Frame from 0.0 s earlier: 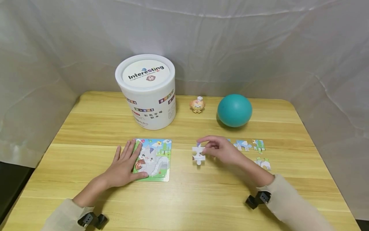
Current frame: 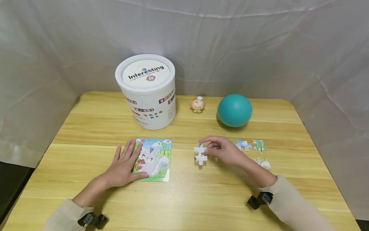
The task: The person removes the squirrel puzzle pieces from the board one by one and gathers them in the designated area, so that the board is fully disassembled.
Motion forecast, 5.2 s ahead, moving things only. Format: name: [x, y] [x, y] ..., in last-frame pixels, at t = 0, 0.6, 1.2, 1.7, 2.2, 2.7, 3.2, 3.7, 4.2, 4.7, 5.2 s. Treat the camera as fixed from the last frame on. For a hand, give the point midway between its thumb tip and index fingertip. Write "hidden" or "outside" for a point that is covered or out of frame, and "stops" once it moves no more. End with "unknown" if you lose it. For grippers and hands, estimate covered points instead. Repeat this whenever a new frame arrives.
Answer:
puzzle piece with gray squirrel face: [201, 155] [232, 159] [245, 161] stops
right hand: [202, 146] [234, 151] [247, 154] [247, 154] [243, 149] [220, 143] [187, 144] [158, 147] [145, 152] [142, 153] [139, 153]

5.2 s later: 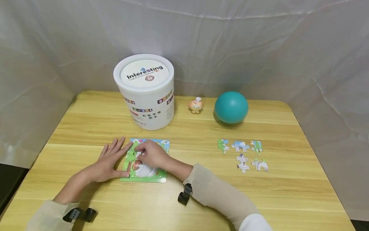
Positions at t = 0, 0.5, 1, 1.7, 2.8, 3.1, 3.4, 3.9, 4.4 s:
puzzle piece with green tree and squirrel cheek: [133, 157] [133, 157] [133, 157] [160, 152] [222, 158] [226, 161] stops
right hand: [137, 153] [135, 156] [137, 152] [163, 148] [224, 154] [228, 157] [228, 157] [225, 156] [201, 156]

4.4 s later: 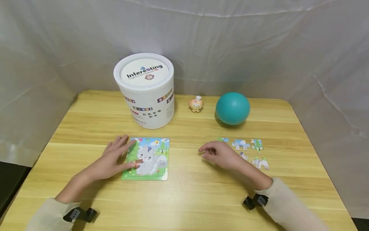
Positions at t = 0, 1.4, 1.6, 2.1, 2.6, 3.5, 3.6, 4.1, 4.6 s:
corner puzzle piece with gray tail and grass: [160, 170] [160, 170] [160, 170] [160, 170] [159, 170] [158, 169] [158, 169] [181, 166] [228, 172]
left hand: [136, 153] [152, 158] stops
right hand: [201, 154] [163, 163] [163, 164] [161, 163] [160, 163] [160, 163] [160, 162] [182, 158] [228, 164]

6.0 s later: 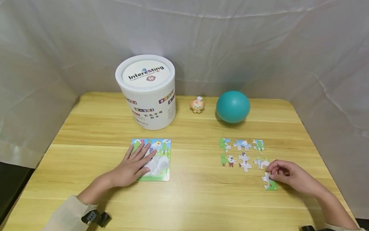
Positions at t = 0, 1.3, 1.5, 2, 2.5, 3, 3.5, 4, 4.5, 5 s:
edge puzzle piece with gray squirrel body: [150, 173] [150, 173] [150, 173] [150, 173] [150, 173] [150, 173] [147, 170] [148, 170] [150, 169] [166, 165]
left hand: [154, 159] [144, 159] [139, 159] stops
right hand: [270, 174] [200, 171] [188, 168] [163, 164] [153, 167] [152, 164] [151, 167] [151, 167] [153, 164] [169, 158]

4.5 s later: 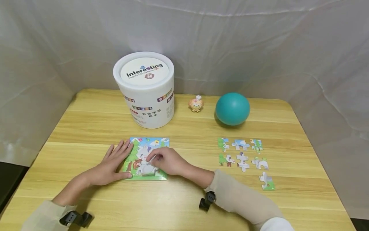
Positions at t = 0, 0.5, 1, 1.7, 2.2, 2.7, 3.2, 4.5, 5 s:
edge puzzle piece with gray squirrel body: [148, 168] [164, 164] [196, 163] [238, 173] [248, 181] stops
right hand: [150, 163] [167, 158] [199, 157] [240, 167] [250, 175] [248, 174] [223, 163] [140, 158] [134, 163]

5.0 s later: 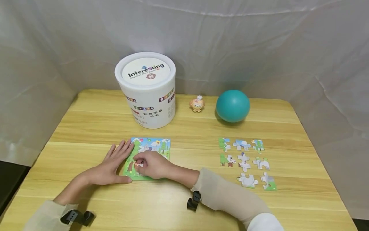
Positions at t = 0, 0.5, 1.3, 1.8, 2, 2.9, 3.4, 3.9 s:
corner puzzle piece with tree trunk and acorn: [133, 169] [132, 168] [136, 167] [170, 162] [187, 161] [228, 174] [228, 176] [228, 177]
right hand: [136, 163] [136, 163] [139, 158] [171, 154] [187, 153] [229, 167] [229, 170] [229, 171]

